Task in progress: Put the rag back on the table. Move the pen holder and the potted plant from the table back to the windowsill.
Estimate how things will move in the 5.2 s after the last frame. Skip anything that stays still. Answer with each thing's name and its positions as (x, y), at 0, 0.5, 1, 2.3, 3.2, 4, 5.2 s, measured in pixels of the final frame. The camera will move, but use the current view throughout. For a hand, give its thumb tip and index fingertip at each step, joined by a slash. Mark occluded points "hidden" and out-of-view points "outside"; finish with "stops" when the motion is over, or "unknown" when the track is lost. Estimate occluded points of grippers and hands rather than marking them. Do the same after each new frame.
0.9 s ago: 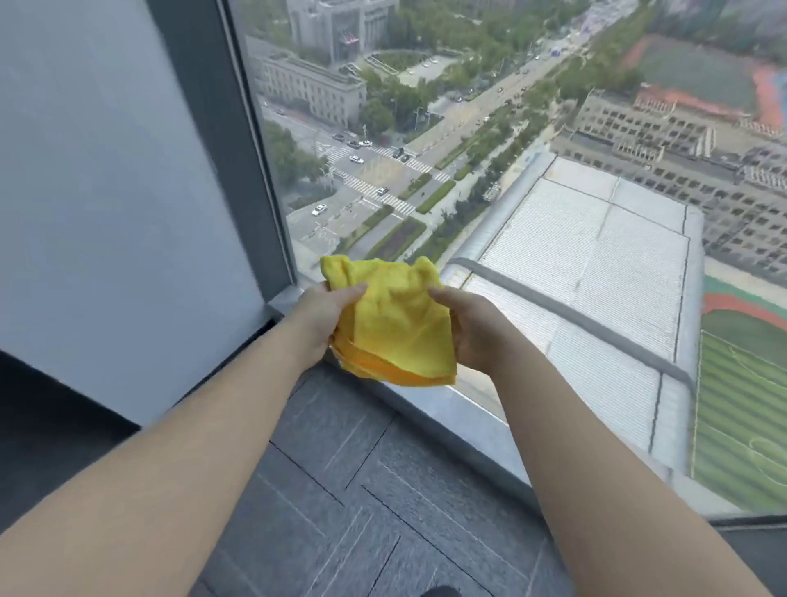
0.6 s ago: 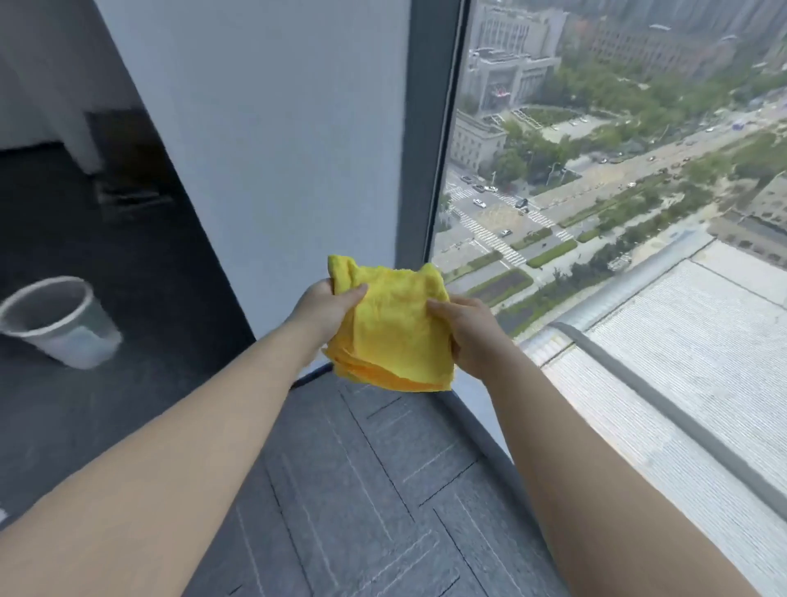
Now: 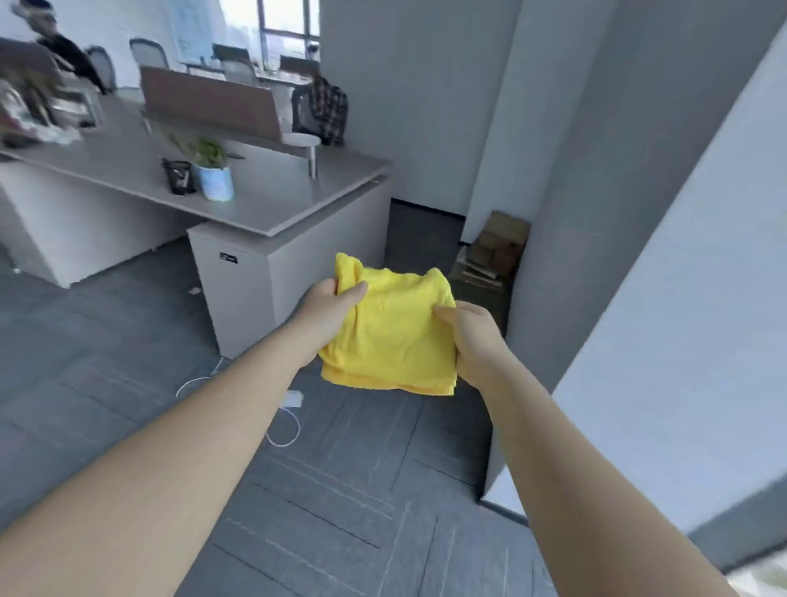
yellow rag: (391, 329) (199, 202) (217, 175) (253, 212) (253, 212) (253, 212) hidden
black mesh pen holder: (180, 177) (180, 177) (180, 177) (180, 177) (185, 175) (195, 154) (458, 319)
potted plant in blue pot: (215, 177) (215, 177) (215, 177) (215, 177) (223, 179) (231, 154) (468, 361)
left hand: (368, 276)/(368, 284) (175, 192)/(176, 176) (199, 164)/(202, 161) (212, 184)/(213, 186) (191, 181)/(185, 172) (198, 155)/(203, 153) (442, 324)/(480, 304)
right hand: (433, 309)/(424, 305) (239, 191)/(243, 193) (243, 171)/(243, 171) (235, 192)/(246, 193) (205, 186)/(238, 182) (212, 160)/(245, 161) (430, 350)/(490, 403)

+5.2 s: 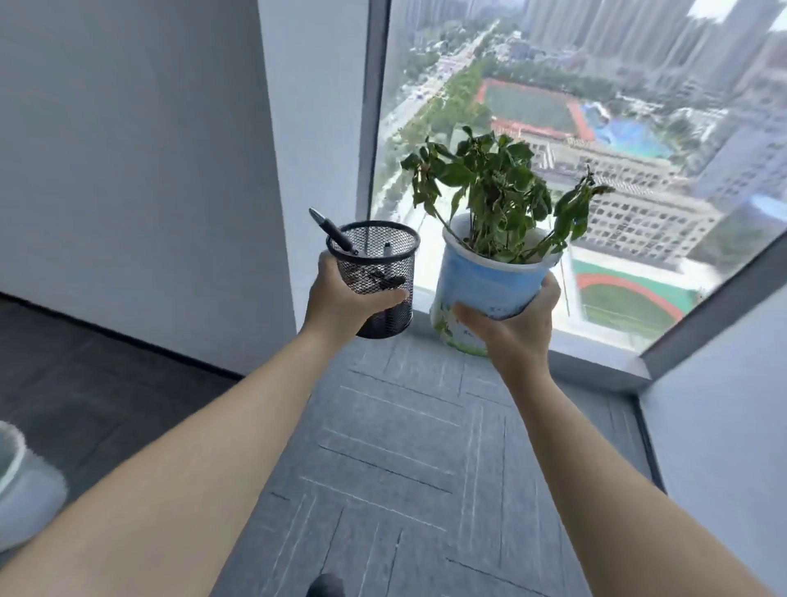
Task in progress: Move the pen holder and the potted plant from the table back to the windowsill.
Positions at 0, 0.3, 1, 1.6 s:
black mesh pen holder: (375, 278) (457, 224) (516, 235) (484, 288)
potted plant in blue pot: (491, 266) (557, 237) (570, 246) (519, 299)
left hand: (405, 289)/(359, 248) (475, 240)/(441, 212) (522, 250)/(499, 233) (490, 296)/(474, 284)
right hand: (458, 304)/(524, 263) (526, 264)/(584, 246) (551, 261)/(582, 254) (507, 308)/(529, 303)

